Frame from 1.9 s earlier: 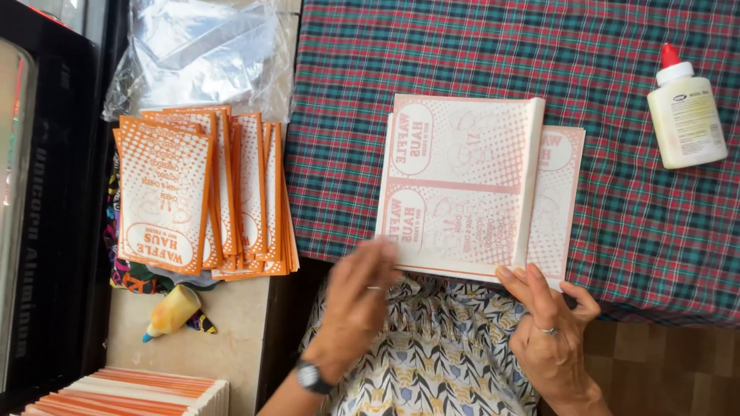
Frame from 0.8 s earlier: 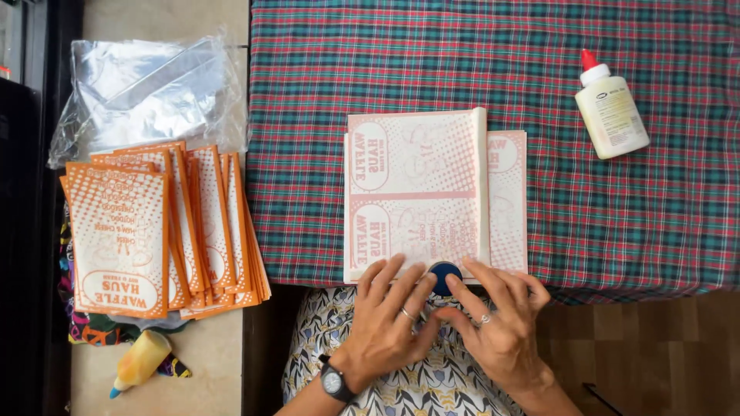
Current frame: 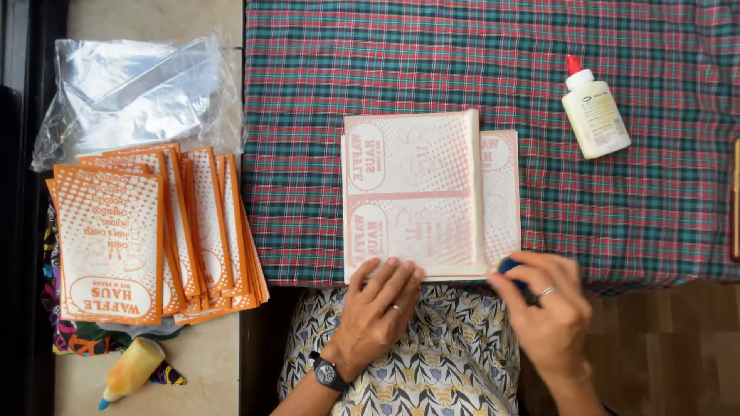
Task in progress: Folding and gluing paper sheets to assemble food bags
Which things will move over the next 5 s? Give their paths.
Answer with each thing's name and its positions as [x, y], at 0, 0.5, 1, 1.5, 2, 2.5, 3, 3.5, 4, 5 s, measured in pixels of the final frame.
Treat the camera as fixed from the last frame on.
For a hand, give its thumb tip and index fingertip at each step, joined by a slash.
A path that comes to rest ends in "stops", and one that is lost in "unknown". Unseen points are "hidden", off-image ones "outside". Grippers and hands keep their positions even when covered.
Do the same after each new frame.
orange and white Waffle Haus bag sheet: [414, 195] [396, 198] [395, 200] [375, 216] [358, 256] [399, 248] [398, 264] [410, 277] [469, 198] [417, 172]
small round jar with blue lid: [513, 270] [470, 212] [470, 111] stops
left hand: [422, 291]/[421, 273] [436, 298]/[453, 282] [450, 290]/[454, 282] [413, 259]/[424, 256] [424, 246]/[433, 220] [403, 210]/[403, 208] [410, 209]/[401, 208] [416, 241]/[411, 233] [424, 199]/[448, 195] [387, 242]/[387, 230]
right hand: [489, 275]/[507, 276] [444, 219]/[459, 209] [464, 145]/[494, 90] [454, 247]/[449, 236] [445, 265]/[435, 240] [452, 269]/[452, 258] [478, 266]/[474, 260] [496, 276]/[492, 270] [528, 191]/[536, 195] [443, 239]/[434, 230]

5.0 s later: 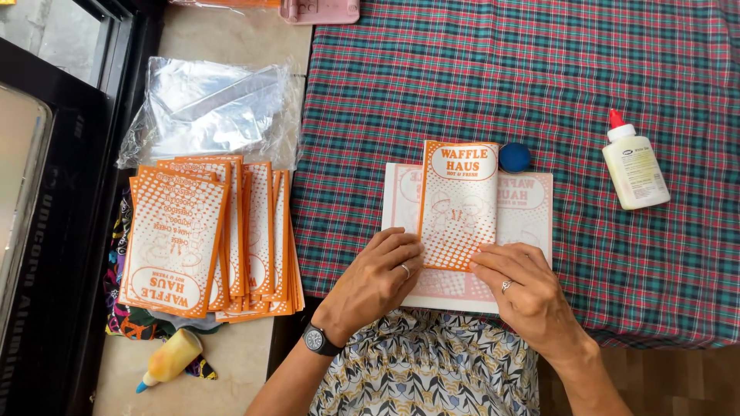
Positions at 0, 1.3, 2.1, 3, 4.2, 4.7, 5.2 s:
orange and white Waffle Haus bag sheet: [459, 207] [459, 202] [449, 200] [458, 200] [453, 205] [348, 238] [158, 250]
small round jar with blue lid: [515, 157] [543, 253] [499, 147] [525, 254] [489, 264] [644, 239] [661, 258]
left hand: [425, 270]/[425, 259] [425, 252]/[434, 238] [415, 252]/[420, 210] [427, 256]/[431, 221] [431, 265]/[438, 254] [283, 205]/[308, 193] [96, 148]/[77, 135]
right hand: [478, 273]/[471, 264] [530, 263]/[543, 244] [482, 155]/[498, 135] [507, 261]/[523, 244] [478, 269]/[489, 246] [632, 240]/[653, 228] [582, 260]/[578, 248]

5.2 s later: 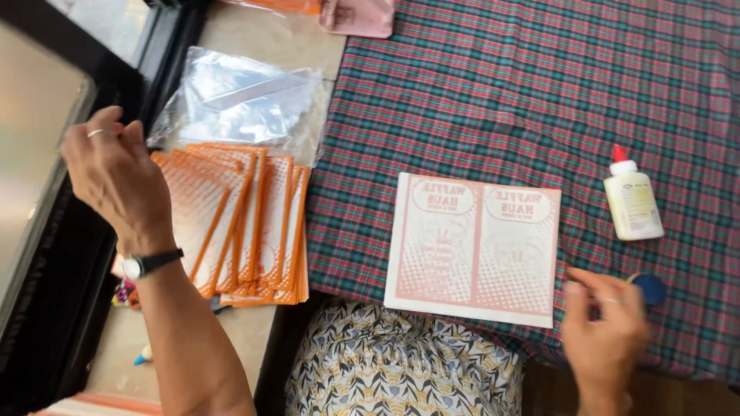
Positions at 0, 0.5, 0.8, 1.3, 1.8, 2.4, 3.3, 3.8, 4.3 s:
orange and white Waffle Haus bag sheet: [476, 248] [473, 254] [497, 239] [514, 237] [518, 254] [485, 217] stops
left hand: [133, 126]/[118, 112] [419, 249]/[389, 215] [425, 223]/[431, 223] [446, 237]/[447, 228] [443, 240]/[444, 233] [463, 267]/[470, 251] [462, 270]/[462, 276] [409, 264]/[417, 258] [416, 264]/[409, 253]
right hand: [577, 284]/[574, 273] [530, 273]/[550, 269] [553, 275]/[572, 279] [539, 271]/[561, 261] [528, 275]/[543, 263] [528, 268]/[533, 250] [481, 277]/[481, 271] [475, 281]/[478, 271] [472, 284]/[478, 273]

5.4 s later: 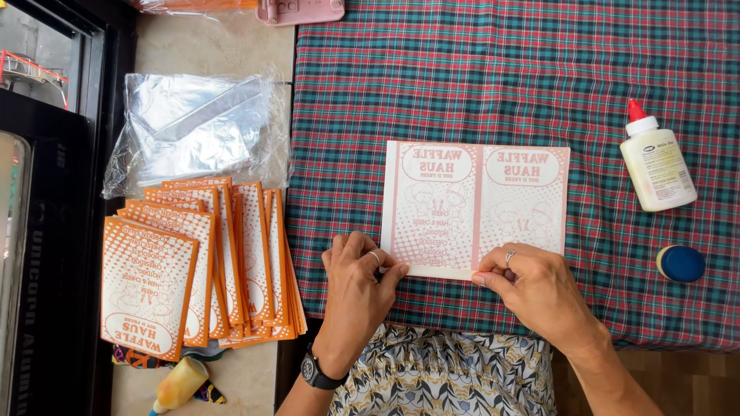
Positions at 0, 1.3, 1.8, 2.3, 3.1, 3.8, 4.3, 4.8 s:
left hand: [407, 268]/[394, 270] [406, 270]/[394, 271] [401, 285]/[420, 267] [413, 308]/[422, 271] [478, 345]/[466, 276] [479, 346]/[478, 275] [474, 345]/[488, 278] [470, 343]/[487, 277]
right hand: [476, 279]/[480, 275] [477, 280]/[480, 276] [477, 279]/[480, 277] [476, 278]/[480, 276] [505, 281]/[511, 275] [527, 285]/[532, 284] [522, 288]/[535, 281] [561, 286]/[560, 269]

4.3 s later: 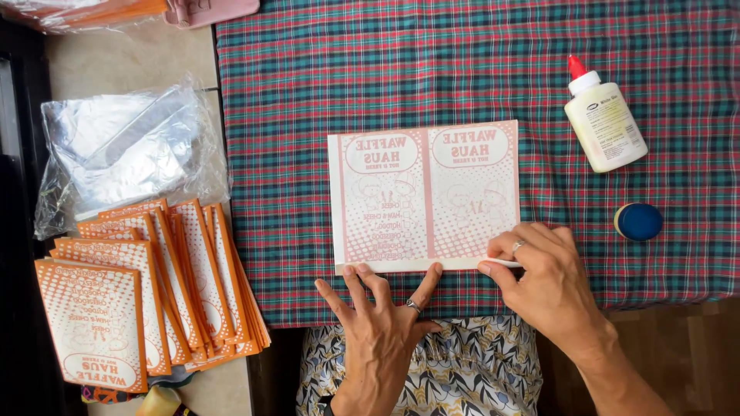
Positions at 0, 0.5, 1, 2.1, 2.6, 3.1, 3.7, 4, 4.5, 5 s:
small round jar with blue lid: [637, 221] [637, 221] hidden [435, 272] [395, 270] [330, 262] [306, 256] [322, 250] [285, 245] [285, 245]
left hand: [444, 330]/[440, 265] [440, 329]/[439, 264] [443, 322]/[432, 265] [433, 328]/[405, 264] [423, 323]/[400, 272] [329, 288]/[330, 273] [313, 275]/[312, 269] [324, 268]/[309, 253] [344, 284]/[347, 271] [344, 278]/[348, 270]
right hand: [481, 268]/[492, 261] [519, 262]/[514, 245] [476, 291]/[480, 275] [417, 294]/[416, 271] [421, 294]/[425, 260] [438, 276]/[435, 271] [439, 279]/[434, 273] [439, 280]/[433, 272] [439, 282]/[438, 274] [373, 275]/[378, 275]

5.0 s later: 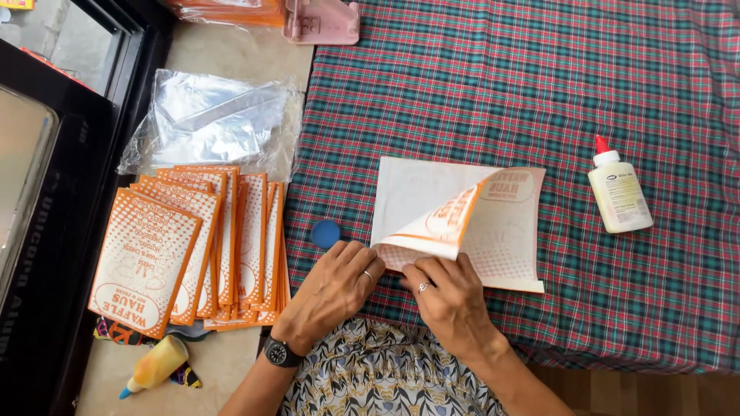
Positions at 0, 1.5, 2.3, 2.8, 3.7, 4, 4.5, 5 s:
orange and white Waffle Haus bag sheet: [460, 223] [458, 247] stops
left hand: [376, 268]/[380, 264] [450, 337]/[451, 337] [474, 326]/[483, 322] [492, 317]/[474, 323] [489, 316]/[485, 305] [478, 325]/[470, 311] [410, 307]/[391, 304] [405, 304]/[387, 309]
right hand: [399, 275]/[407, 273] [505, 343]/[514, 330] [514, 342]/[525, 320] [518, 327]/[522, 330] [518, 354]/[505, 348] [513, 351]/[505, 343] [484, 350]/[479, 329] [499, 347]/[474, 327]

